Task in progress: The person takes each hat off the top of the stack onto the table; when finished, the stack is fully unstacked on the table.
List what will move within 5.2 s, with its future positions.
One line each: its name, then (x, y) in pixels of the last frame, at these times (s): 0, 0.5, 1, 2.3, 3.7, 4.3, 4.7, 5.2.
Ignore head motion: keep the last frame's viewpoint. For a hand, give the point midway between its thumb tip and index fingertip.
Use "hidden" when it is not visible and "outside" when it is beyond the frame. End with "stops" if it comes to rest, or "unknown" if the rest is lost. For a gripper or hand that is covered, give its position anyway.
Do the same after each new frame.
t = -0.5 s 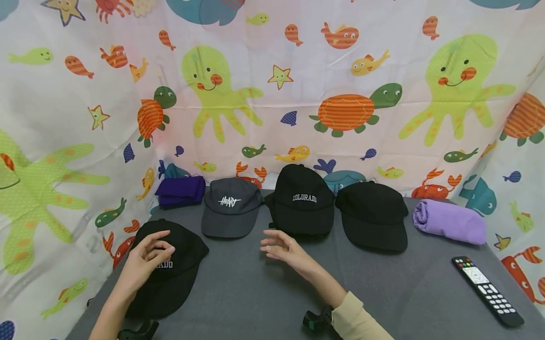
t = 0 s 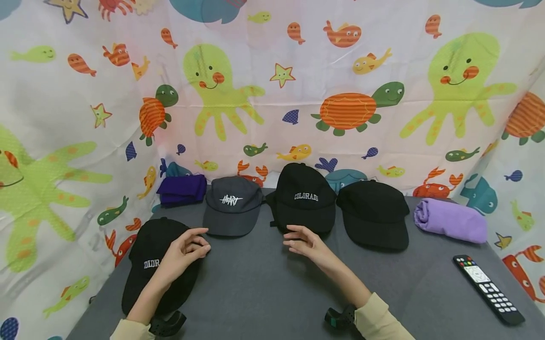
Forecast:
black COLORADO cap: (305, 196) (305, 196) (305, 196) (304, 197) (303, 197) (299, 200) (298, 204) (302, 211)
left hand: (212, 237) (241, 240) (259, 237) (284, 204) (282, 191) (277, 192) (277, 198) (278, 205)
right hand: (291, 233) (308, 229) (321, 221) (334, 201) (332, 194) (329, 195) (326, 200) (330, 207)

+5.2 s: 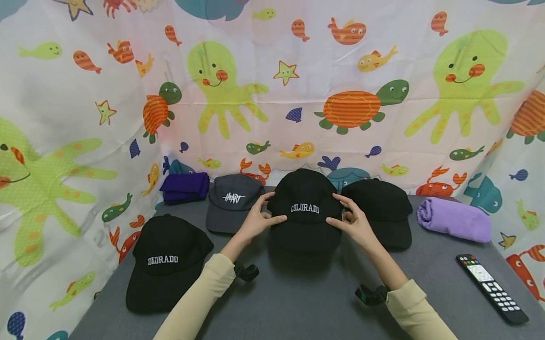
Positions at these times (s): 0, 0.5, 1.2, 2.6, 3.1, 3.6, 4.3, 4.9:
black COLORADO cap: (305, 209) (313, 217) (334, 232) (397, 276) (429, 292) (444, 296) stops
left hand: (281, 204) (288, 211) (306, 222) (359, 263) (386, 283) (401, 286) (402, 283) (397, 278)
right hand: (333, 206) (343, 213) (365, 228) (428, 268) unknown

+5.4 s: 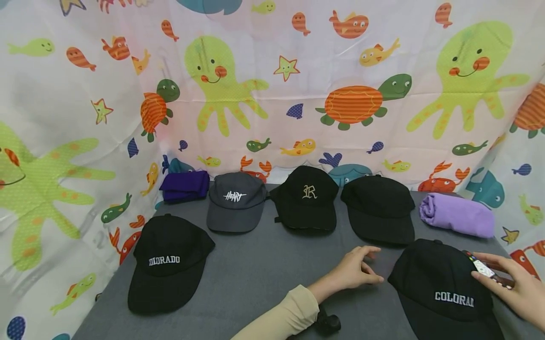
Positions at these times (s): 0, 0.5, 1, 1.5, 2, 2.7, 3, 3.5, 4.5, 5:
left hand: (383, 263) (368, 248) (341, 233) (317, 220) (298, 208) (290, 202) (291, 198) (290, 197) (288, 195) (285, 196)
right hand: (471, 260) (439, 239) (396, 232) (358, 229) (343, 213) (332, 204) (331, 199) (333, 196) stops

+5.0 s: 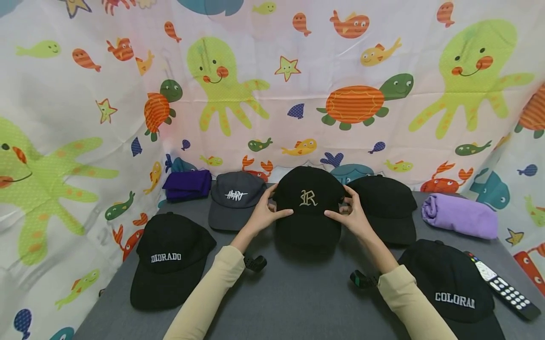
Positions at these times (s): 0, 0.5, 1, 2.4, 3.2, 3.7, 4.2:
black cap with gold R: (307, 206) (304, 213) (298, 222) (259, 261) (238, 268) stops
left hand: (285, 196) (281, 201) (274, 209) (241, 245) (222, 250) stops
right hand: (338, 197) (335, 203) (328, 211) (289, 248) (267, 255) (266, 254) (271, 253)

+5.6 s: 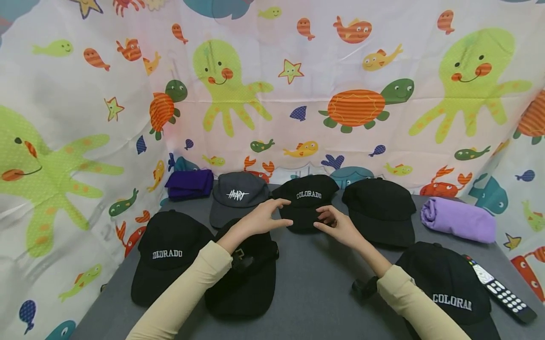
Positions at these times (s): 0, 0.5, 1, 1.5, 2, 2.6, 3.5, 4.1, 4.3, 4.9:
black COLORADO cap: (307, 201) (307, 201) (308, 201) (307, 200) (309, 200) (315, 206) (328, 219) (330, 234) (331, 243) (341, 263)
left hand: (293, 211) (305, 201) (299, 199) (295, 199) (294, 196) (297, 197) (302, 206) (301, 216) (302, 223) (311, 243)
right hand: (317, 216) (327, 208) (327, 198) (327, 193) (331, 193) (337, 197) (355, 204) (359, 218) (360, 225) (371, 243)

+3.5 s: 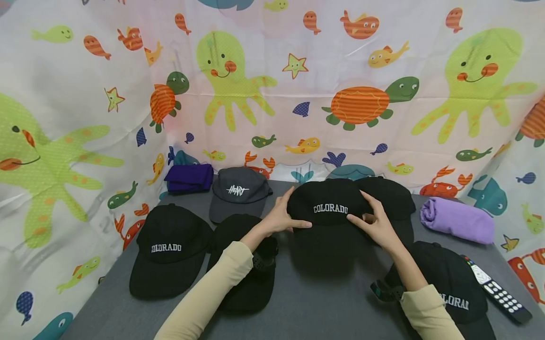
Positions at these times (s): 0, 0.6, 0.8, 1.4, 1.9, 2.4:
black COLORADO cap: (330, 217) (331, 231) (332, 241) (343, 261) (345, 276) (344, 286)
left hand: (303, 203) (302, 214) (303, 220) (312, 241) (313, 256) (313, 259)
right hand: (357, 202) (361, 217) (361, 223) (372, 241) (371, 254) (368, 262)

